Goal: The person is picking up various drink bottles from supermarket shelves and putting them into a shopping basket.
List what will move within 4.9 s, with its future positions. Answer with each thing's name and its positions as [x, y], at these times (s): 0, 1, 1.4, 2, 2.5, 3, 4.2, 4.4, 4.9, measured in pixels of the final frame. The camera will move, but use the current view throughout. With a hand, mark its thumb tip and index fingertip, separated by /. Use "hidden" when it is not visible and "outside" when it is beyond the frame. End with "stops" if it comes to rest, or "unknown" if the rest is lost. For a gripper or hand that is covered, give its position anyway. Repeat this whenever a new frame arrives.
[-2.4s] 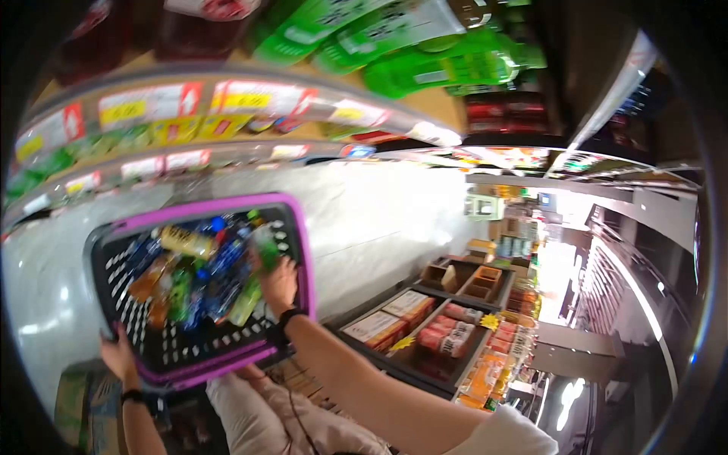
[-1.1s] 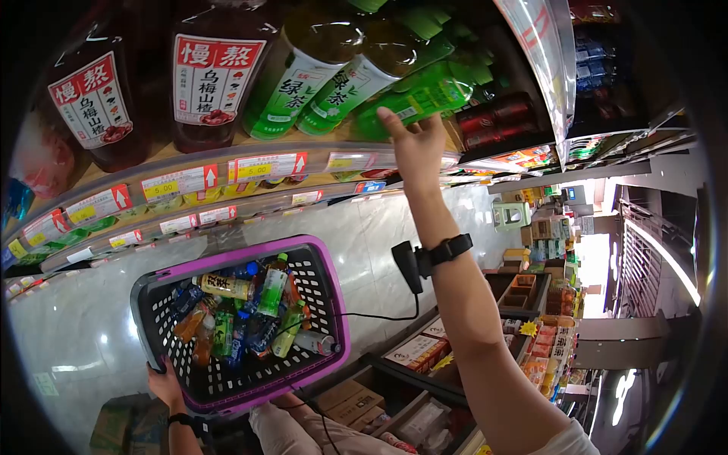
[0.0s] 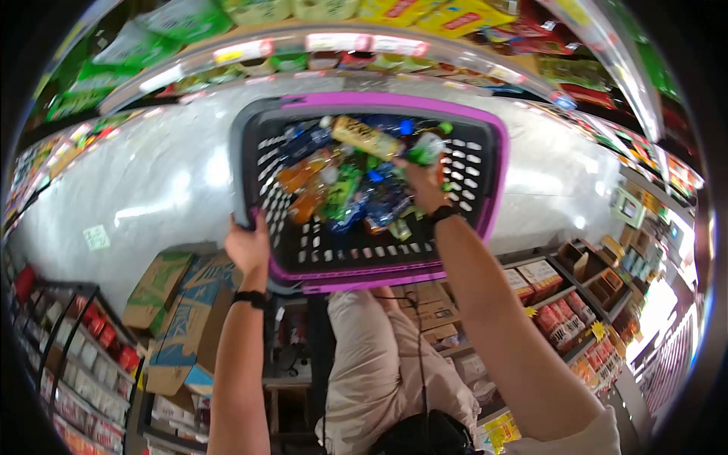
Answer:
green tea bottle with white and green label: [424, 152] [434, 249] [491, 328] outside outside hidden hidden hidden hidden
left hand: [262, 211]/[239, 215] [283, 377]/[273, 360] outside outside outside outside unknown
right hand: [398, 161]/[413, 157] [435, 274]/[446, 253] [506, 351]/[496, 327] outside outside unknown

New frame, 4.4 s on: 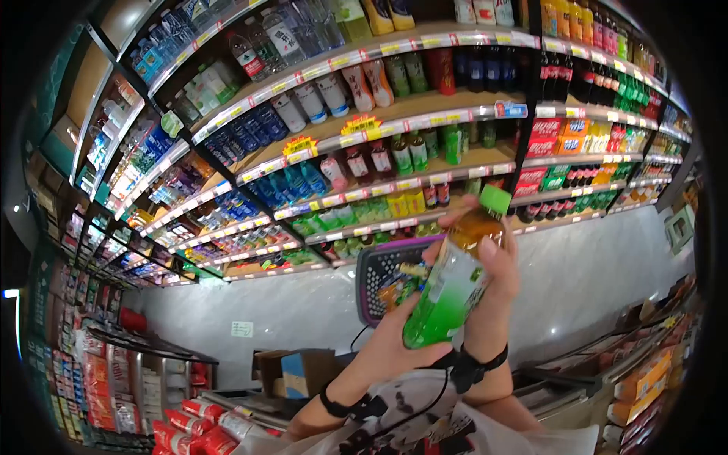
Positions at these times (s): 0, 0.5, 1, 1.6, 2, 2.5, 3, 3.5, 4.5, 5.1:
green tea bottle with white and green label: [455, 273] [462, 280] [467, 265] [472, 279] [461, 281] [462, 287] [449, 284] [429, 284] [408, 287] [445, 312]
left hand: [445, 351]/[437, 303] [452, 351]/[442, 304] [447, 340]/[438, 295] [447, 343]/[428, 298] [427, 345]/[402, 297] [431, 346]/[421, 310] [444, 355]/[434, 310] [423, 348]/[424, 309] [402, 343]/[399, 305] [419, 363]/[427, 326]
right hand: [488, 242]/[463, 202] [496, 245]/[469, 205] [487, 235]/[469, 199] [500, 250]/[488, 209] [489, 258]/[476, 210] [501, 267]/[498, 201] [490, 262]/[486, 203] [435, 246]/[426, 203] [419, 317]/[423, 273] [457, 318]/[432, 299]

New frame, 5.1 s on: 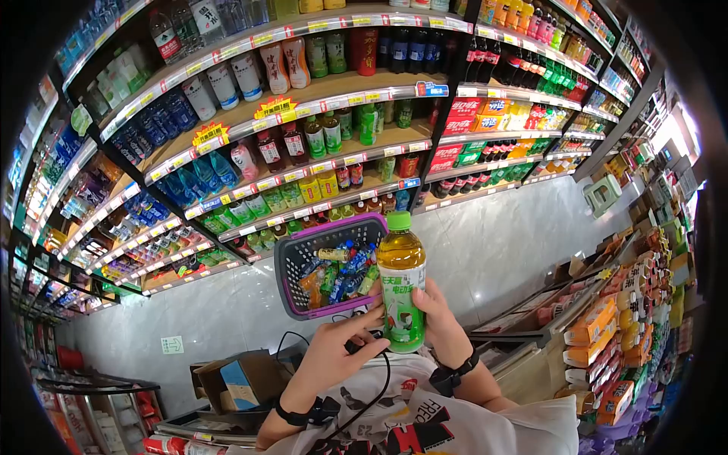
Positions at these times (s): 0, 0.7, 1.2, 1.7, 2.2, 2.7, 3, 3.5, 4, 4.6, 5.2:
green tea bottle with white and green label: [402, 284] [383, 269] [360, 246] [357, 165] [354, 127] stops
left hand: [384, 343]/[384, 303] [388, 339]/[366, 290] [359, 287]/[345, 260] [304, 262]/[299, 253] [306, 263]/[306, 256] [311, 260]/[311, 255] [317, 259]/[316, 252] [326, 263]/[325, 255] [325, 292]/[324, 279] [322, 300]/[322, 289] [315, 289]/[313, 280]
right hand: [419, 288]/[383, 274] [416, 272]/[380, 252] [363, 263]/[359, 235] [352, 168]/[358, 153] [346, 134]/[357, 127] [343, 133]/[355, 125] [351, 146]/[359, 133] [404, 280]/[404, 279] [435, 323]/[437, 322] [424, 315]/[426, 318] [402, 309]/[403, 311]

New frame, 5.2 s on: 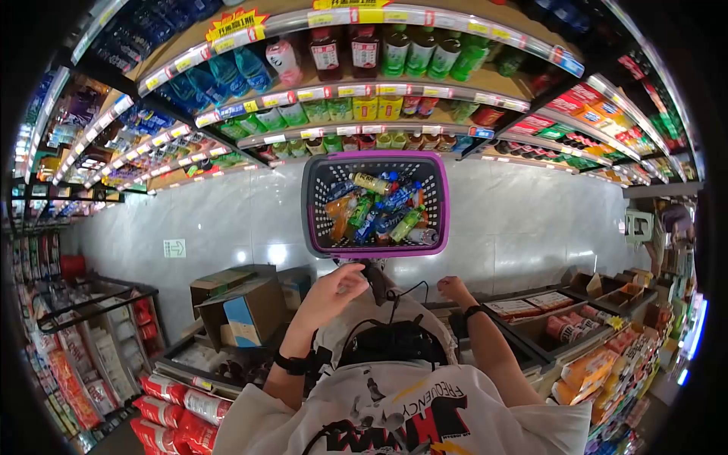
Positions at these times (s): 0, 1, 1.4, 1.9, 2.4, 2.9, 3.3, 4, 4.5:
green plum tea bottle with pale yellow-green label: [406, 224] [406, 224] [406, 224] [406, 224] [406, 224] [405, 228] [400, 222] [407, 244] [496, 310]
left hand: [364, 289]/[363, 270] [377, 284]/[375, 267] [386, 263]/[385, 250] [370, 249]/[369, 243] [368, 235]/[366, 234] [355, 241]/[354, 238] [347, 239]/[347, 233] [351, 261]/[344, 237] [471, 326]/[480, 280]
right hand: [436, 284]/[436, 284] [446, 297]/[445, 299] [429, 262]/[429, 262] [421, 204]/[422, 203] [417, 210]/[423, 205] [417, 213]/[424, 208] [397, 213]/[409, 205] [409, 250]/[420, 237] [512, 296]/[521, 293]

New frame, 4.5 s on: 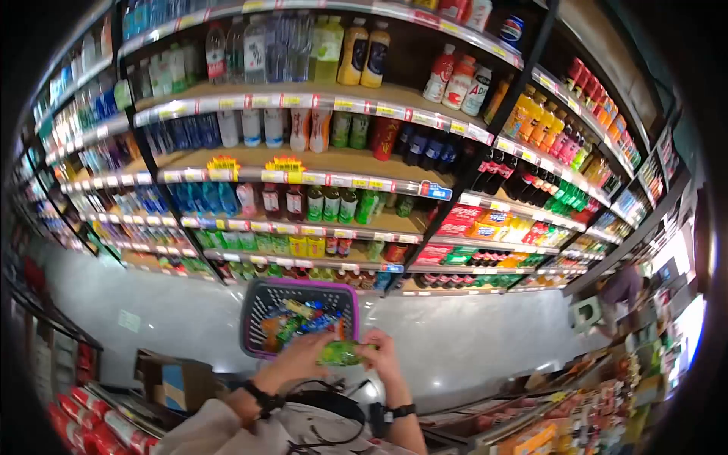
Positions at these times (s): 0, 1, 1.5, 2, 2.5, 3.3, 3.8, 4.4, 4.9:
green plum tea bottle with pale yellow-green label: [342, 353] [285, 321] [290, 354] [310, 354] [295, 355] [322, 357] [346, 360] [344, 360] [316, 359]
left hand: [328, 368]/[329, 332] [298, 332]/[295, 321] [299, 368]/[301, 345] [309, 376]/[308, 343] [304, 371]/[312, 355] [319, 387]/[317, 345] [322, 408]/[333, 375] [322, 420]/[327, 386] [298, 415]/[298, 389]
right hand: [355, 343]/[364, 343] [311, 344]/[309, 332] [314, 375]/[314, 350] [318, 383]/[327, 348] [326, 403]/[321, 364] [333, 392]/[345, 350] [353, 387]/[348, 356] [361, 392]/[337, 357] [332, 395]/[312, 357]

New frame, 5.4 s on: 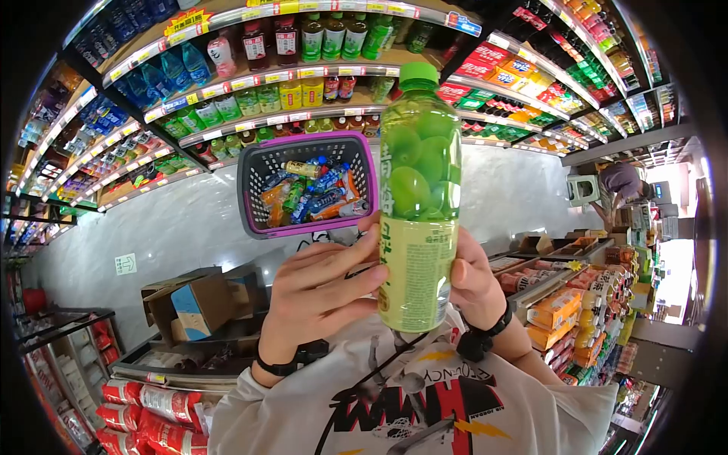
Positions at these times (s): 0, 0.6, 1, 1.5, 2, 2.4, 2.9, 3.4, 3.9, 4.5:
green plum tea bottle with pale yellow-green label: [417, 201] [447, 207] [447, 183] [432, 149] [432, 191] [434, 195] [436, 192] [385, 187] [370, 192] [411, 197]
left hand: [377, 313]/[384, 270] [393, 305]/[407, 268] [398, 268]/[406, 218] [394, 223]/[394, 178] [380, 272]/[397, 224] [387, 275]/[408, 231] [386, 275]/[409, 231] [386, 255]/[360, 188] [388, 263]/[364, 198] [409, 297]/[394, 203]
right hand: [459, 265]/[384, 205] [477, 266]/[413, 218] [479, 231]/[431, 182] [465, 184]/[414, 148] [464, 231]/[424, 187] [471, 238]/[425, 196] [471, 237]/[417, 194] [430, 272]/[415, 193] [419, 260]/[408, 199] [452, 246]/[409, 202]

